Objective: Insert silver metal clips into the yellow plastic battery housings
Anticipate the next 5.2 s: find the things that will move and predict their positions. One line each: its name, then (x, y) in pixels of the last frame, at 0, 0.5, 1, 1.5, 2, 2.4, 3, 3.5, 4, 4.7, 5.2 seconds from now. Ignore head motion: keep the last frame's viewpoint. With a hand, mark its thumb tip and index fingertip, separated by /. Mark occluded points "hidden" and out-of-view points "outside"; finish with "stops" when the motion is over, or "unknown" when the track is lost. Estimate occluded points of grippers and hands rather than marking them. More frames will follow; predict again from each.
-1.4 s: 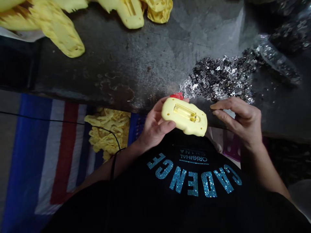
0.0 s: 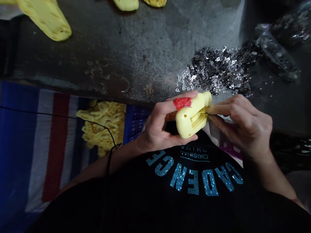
yellow plastic battery housing: (192, 113) (192, 112) (201, 114) (221, 115) (230, 123) (203, 123) (171, 108) (180, 113) (187, 116) (190, 120) (191, 123)
small silver metal clip: hidden hidden hidden hidden hidden hidden (212, 108) (209, 118) (216, 118) (202, 115) (203, 116)
right hand: (210, 119)/(204, 115) (211, 118)/(198, 112) (207, 114)/(209, 90) (220, 116)/(231, 91) (226, 129)/(253, 97) (201, 119)/(211, 100) (216, 109)/(212, 108) (213, 119)/(212, 119) (216, 120)/(218, 120) (201, 120)/(209, 109) (198, 120)/(209, 109)

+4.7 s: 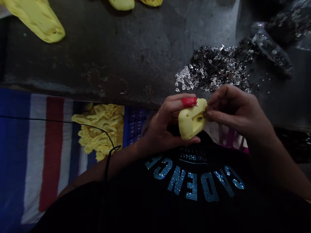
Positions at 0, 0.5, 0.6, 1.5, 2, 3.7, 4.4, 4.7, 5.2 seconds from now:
yellow plastic battery housing: (192, 119) (194, 121) (195, 122) (201, 120) (219, 123) hidden hidden hidden hidden
yellow plastic battery housing: (121, 4) (121, 4) (121, 4) (121, 4) (121, 4) (121, 4) (138, 8) (155, 73) (191, 112)
left hand: (197, 149)/(193, 104) (199, 151)/(197, 107) (199, 150)/(198, 106) (206, 139)/(214, 110) (223, 169)/(228, 99) unknown
right hand: (204, 118)/(211, 107) (201, 119)/(211, 107) (201, 118)/(210, 107) (205, 116)/(207, 97) (222, 122)/(236, 96) (140, 19)/(135, 6) (157, 35)/(155, 28) (189, 80)/(172, 71) (226, 111)/(223, 101)

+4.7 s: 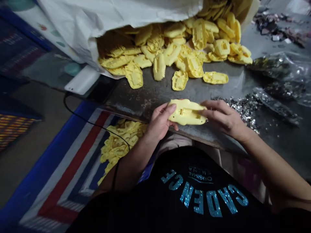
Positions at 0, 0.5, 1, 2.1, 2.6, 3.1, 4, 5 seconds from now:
yellow plastic battery housing: (188, 113) (208, 141) (206, 140) (210, 140) stops
small silver metal clip: hidden hidden (249, 139) (239, 136) (235, 135) (237, 134) (233, 136) (223, 135)
left hand: (178, 102)/(181, 105) (204, 133)/(198, 133) (204, 135)/(197, 129) (208, 135)/(199, 131) (208, 133)/(199, 130) (209, 132)/(198, 129) (210, 135)/(199, 132) (209, 138)/(200, 137)
right hand: (207, 119)/(198, 113) (236, 146)/(233, 137) (250, 141)/(247, 140) (243, 137)/(241, 138) (237, 136)/(236, 136) (239, 139)/(239, 136) (233, 142)/(232, 141) (227, 142)/(222, 136)

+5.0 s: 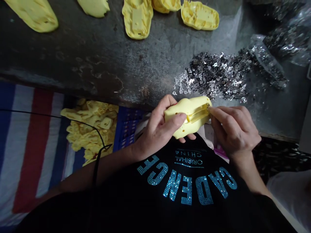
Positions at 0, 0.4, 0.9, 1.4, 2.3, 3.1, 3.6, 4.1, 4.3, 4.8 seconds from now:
yellow plastic battery housing: (189, 116) (190, 116) (191, 118) (199, 122) (211, 125) (194, 107) (167, 114) (170, 139) (160, 119) (167, 112)
left hand: (188, 114)/(178, 114) (188, 113)/(177, 113) (191, 120)/(180, 116) (203, 142)/(196, 126) (211, 157)/(217, 108) (186, 147)/(181, 91) (162, 111)/(180, 93) (156, 147)/(172, 108) (145, 125)/(155, 94) (160, 130)/(154, 90)
right hand: (212, 116)/(207, 110) (215, 118)/(209, 111) (215, 116)/(216, 105) (207, 114)/(211, 106) (220, 114)/(225, 103) (208, 104)/(204, 100) (211, 100)/(210, 96) (195, 99)/(192, 94) (192, 100)/(190, 98) (195, 98)/(196, 104)

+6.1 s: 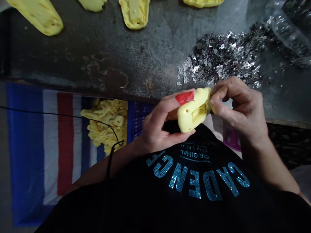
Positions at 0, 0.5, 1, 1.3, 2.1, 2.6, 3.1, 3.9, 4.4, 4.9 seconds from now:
yellow plastic battery housing: (194, 110) (195, 109) (199, 109) (207, 111) (208, 115) (194, 117) (176, 107) (180, 107) (186, 105) (196, 112)
small silver metal clip: hidden hidden hidden hidden hidden hidden hidden (207, 91) (217, 98) (212, 111)
left hand: (190, 141)/(186, 100) (191, 138)/(186, 99) (194, 135)/(192, 99) (202, 134)/(214, 106) (214, 142)/(207, 126) (195, 140)/(199, 101) (166, 118)/(167, 88) (177, 125)/(173, 90) (185, 126)/(180, 87) (200, 143)/(196, 93)
right hand: (207, 101)/(213, 108) (205, 101)/(211, 108) (208, 106)/(209, 88) (205, 107)/(210, 89) (213, 112)/(221, 93) (202, 112)/(203, 97) (204, 90)/(202, 82) (209, 92)/(210, 91) (217, 100)/(218, 100) (213, 115)/(213, 116)

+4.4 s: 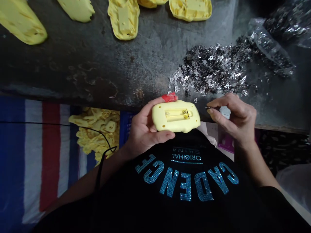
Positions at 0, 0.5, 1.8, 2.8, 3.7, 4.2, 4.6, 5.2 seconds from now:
yellow plastic battery housing: (176, 116) (186, 124) (205, 124) (187, 101) hidden hidden hidden hidden
yellow plastic battery housing: (190, 8) (190, 8) (190, 8) (190, 8) (196, 4) (203, 124) (192, 114) (197, 116)
small silver metal clip: (207, 107) (201, 123) hidden hidden hidden hidden hidden hidden
left hand: (175, 137)/(170, 99) (191, 154)/(185, 106) (204, 145)/(223, 117) (188, 117)/(183, 115) (126, 111)/(127, 103) (187, 113)/(181, 113) (182, 105)/(176, 106) (185, 109)/(180, 110)
right hand: (207, 110)/(208, 110) (203, 126)/(203, 127) (206, 122)/(209, 98) (193, 108)/(203, 82) (205, 48)/(206, 55) (236, 112)/(234, 109) (238, 102)/(236, 99) (242, 101)/(237, 102)

